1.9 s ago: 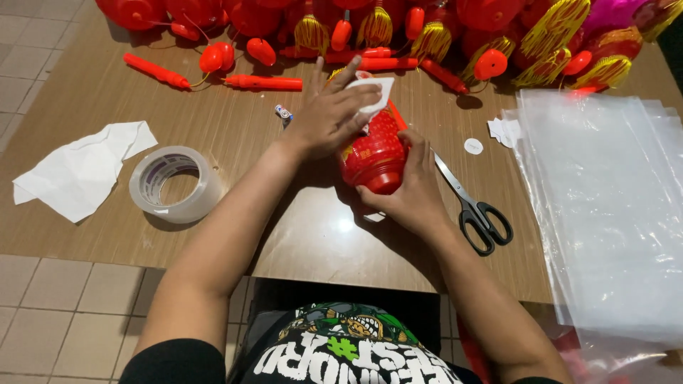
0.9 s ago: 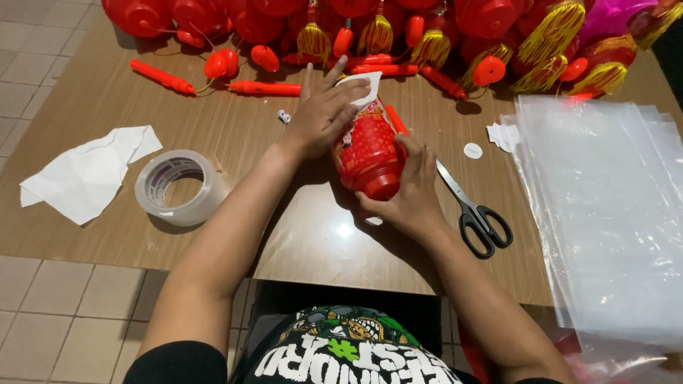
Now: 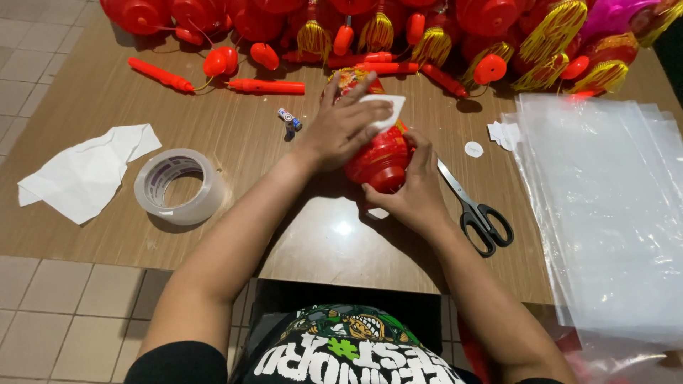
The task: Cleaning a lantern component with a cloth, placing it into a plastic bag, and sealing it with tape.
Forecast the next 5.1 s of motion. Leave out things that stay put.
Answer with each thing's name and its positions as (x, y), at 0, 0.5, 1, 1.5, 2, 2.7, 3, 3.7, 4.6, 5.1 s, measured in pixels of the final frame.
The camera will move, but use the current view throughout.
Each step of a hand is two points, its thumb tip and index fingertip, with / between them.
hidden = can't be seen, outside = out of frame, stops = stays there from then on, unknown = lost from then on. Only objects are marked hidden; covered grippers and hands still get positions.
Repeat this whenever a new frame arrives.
small white wiping cloth: (384, 110) (364, 79) (383, 108) (361, 77) (387, 122) (349, 83) (390, 135) (354, 78) (362, 78) (349, 84)
left hand: (380, 132)/(396, 115) (363, 97)/(376, 84) (381, 122)/(394, 112) (359, 86)/(372, 82) (386, 146)/(401, 132) (353, 102)/(365, 87) (390, 164)/(404, 140) (362, 95)/(367, 82) (356, 85)/(368, 73) (349, 90)/(346, 70)

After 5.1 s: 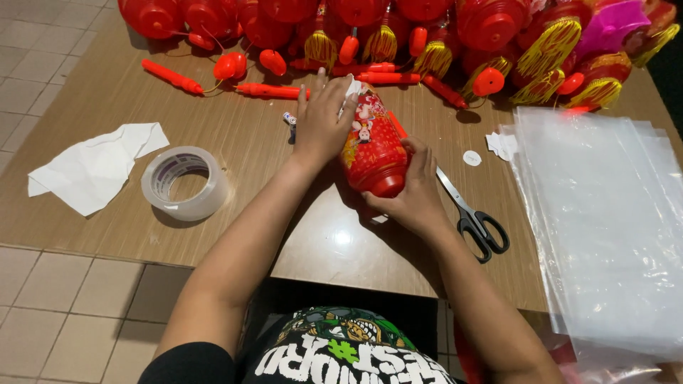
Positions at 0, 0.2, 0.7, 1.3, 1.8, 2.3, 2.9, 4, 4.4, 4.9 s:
red lantern with yellow tassel and handle: (372, 141) (372, 141) (386, 163) (385, 142) (390, 143) (395, 146) (376, 181) (412, 144) (417, 128) (412, 124)
small white wiping cloth: (353, 91) (343, 93) (373, 106) (337, 84) (355, 104) (366, 98) (359, 116) (365, 110) (385, 113) (387, 118)
left hand: (354, 96)/(351, 77) (350, 100)/(343, 84) (365, 126)/(375, 98) (320, 96)/(329, 79) (362, 146)/(372, 116) (357, 132)/(369, 104) (350, 110)/(373, 103) (353, 114)/(371, 101) (386, 156)/(401, 123) (369, 162)/(385, 134)
right hand: (365, 198)/(402, 145) (363, 203)/(403, 143) (391, 162)/(411, 141) (386, 182)/(423, 132) (375, 201)/(422, 126) (385, 196)/(429, 121) (383, 230)/(375, 158) (403, 162)/(432, 114) (388, 170)/(449, 101) (386, 165)/(455, 105)

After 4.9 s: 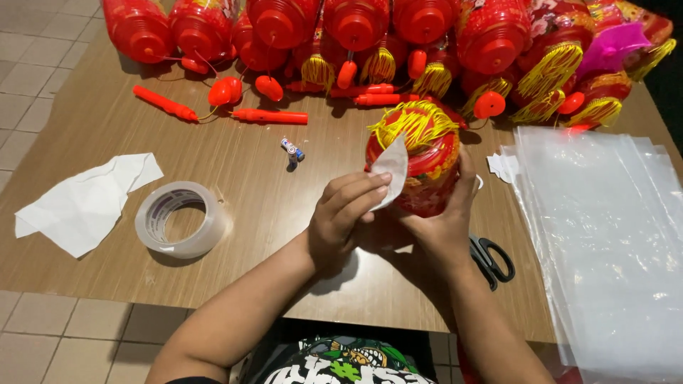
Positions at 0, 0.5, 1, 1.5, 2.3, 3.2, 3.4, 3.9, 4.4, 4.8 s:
red lantern with yellow tassel and handle: (415, 165) (385, 190) (365, 196) (390, 179) (378, 182) (385, 179) (392, 173) (394, 173) (387, 176) (397, 170)
small white wiping cloth: (391, 171) (396, 153) (360, 154) (382, 120) (387, 161) (341, 155) (353, 155) (343, 136) (342, 134) (349, 138)
left hand: (373, 217)/(389, 188) (397, 192)/(402, 166) (348, 151)/(363, 151) (342, 134)/(360, 127) (383, 196)/(392, 176) (340, 167)/(340, 159) (348, 174)/(355, 165) (350, 161)/(354, 155) (342, 150)/(350, 148) (350, 157)/(357, 153)
right hand: (388, 205)/(460, 147) (376, 221)/(408, 161) (366, 231)/(378, 171) (369, 218)/(433, 153) (376, 214)/(407, 160) (373, 213)/(422, 157) (376, 210)/(431, 154) (379, 208)/(432, 154) (374, 213)/(423, 154) (385, 208)/(437, 151)

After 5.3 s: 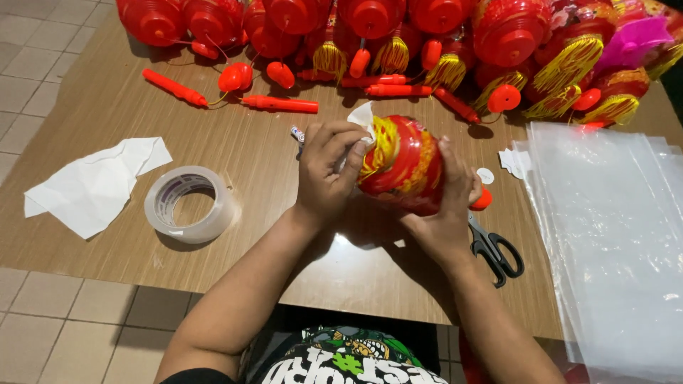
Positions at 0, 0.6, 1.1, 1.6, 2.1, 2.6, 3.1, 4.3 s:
red lantern with yellow tassel and handle: (403, 165) (407, 167) (406, 166) (416, 161) (414, 162) (434, 149) (467, 146) (480, 147)
small white wiping cloth: (362, 122) (374, 137) (370, 134) (383, 145) (383, 147) (364, 125) (433, 171) (390, 184)
left hand: (361, 144)/(369, 139) (383, 168)/(386, 157) (377, 161)/(381, 152) (391, 185)/(394, 172) (397, 180)/(398, 167) (374, 159)/(377, 146) (429, 227)/(425, 197) (397, 166)/(394, 172)
right hand: (389, 200)/(442, 145) (397, 202)/(435, 145) (399, 203)/(441, 145) (403, 190)/(459, 141) (407, 192)/(454, 141) (405, 187)/(492, 133) (480, 161)/(476, 135) (532, 156)/(488, 125)

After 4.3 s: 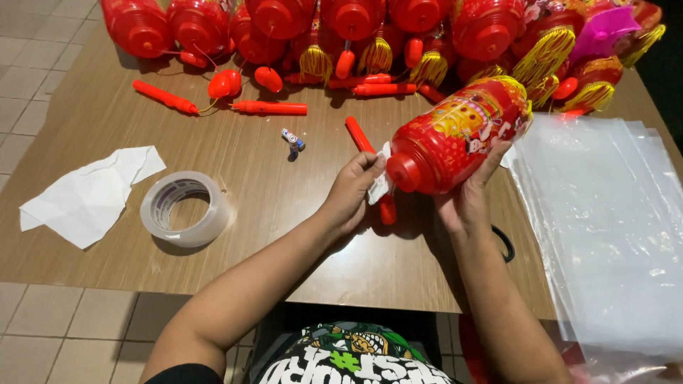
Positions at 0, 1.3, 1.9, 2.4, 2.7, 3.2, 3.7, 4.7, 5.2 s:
red lantern with yellow tassel and handle: (461, 134) (451, 148) (405, 172) (422, 177) (415, 166) (409, 160) stops
small white wiping cloth: (379, 176) (362, 124) (354, 146) (349, 161) (358, 146) (343, 146) (368, 137) (446, 110) (446, 110)
left hand: (385, 158)/(382, 164) (347, 145)/(344, 138) (361, 159)/(366, 141) (345, 172)/(351, 151) (360, 161)/(358, 143) (338, 138)/(343, 129) (367, 170)/(372, 181) (346, 233)/(345, 201) (364, 252)/(354, 225)
right hand: (509, 138)/(468, 114) (496, 128)/(456, 117) (443, 144)/(399, 153) (423, 147)/(416, 150) (433, 140)/(435, 141) (437, 147)/(437, 140) (459, 162)/(451, 161) (460, 142)/(468, 133) (526, 223)/(561, 210)

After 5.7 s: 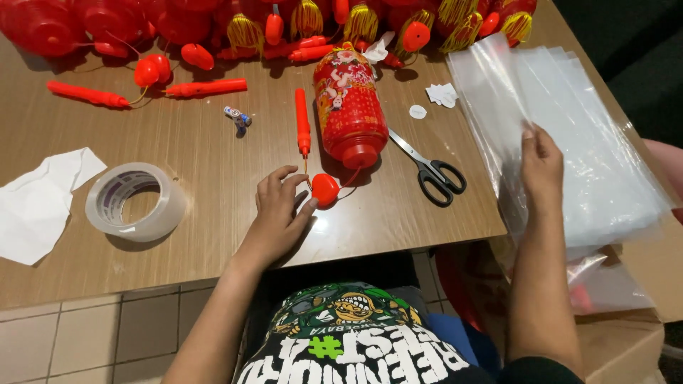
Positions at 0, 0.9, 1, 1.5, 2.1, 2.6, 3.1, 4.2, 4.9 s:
red lantern with yellow tassel and handle: (349, 108) (349, 108) (349, 108) (349, 108) (364, 106) (362, 109) (367, 121) (561, 104) (482, 114)
clear plastic bag: (510, 133) (172, 159) (156, 163) (136, 178) (156, 171) (188, 171) (221, 154) (343, 108) (344, 126)
left hand: (315, 202)/(307, 181) (99, 186)/(80, 179) (63, 185)/(48, 180) (84, 208)/(64, 205) (119, 210)/(94, 201) (150, 205)/(132, 195) (163, 192)/(150, 182) (418, 113)/(403, 93) (344, 232)/(357, 190)
right hand: (528, 133)/(525, 121) (361, 144)/(331, 127) (308, 138)/(301, 125) (283, 141)/(286, 110) (298, 135)/(302, 112) (378, 128)/(427, 84) (394, 144)/(412, 100) (587, 159)/(586, 137) (522, 168)/(533, 132)

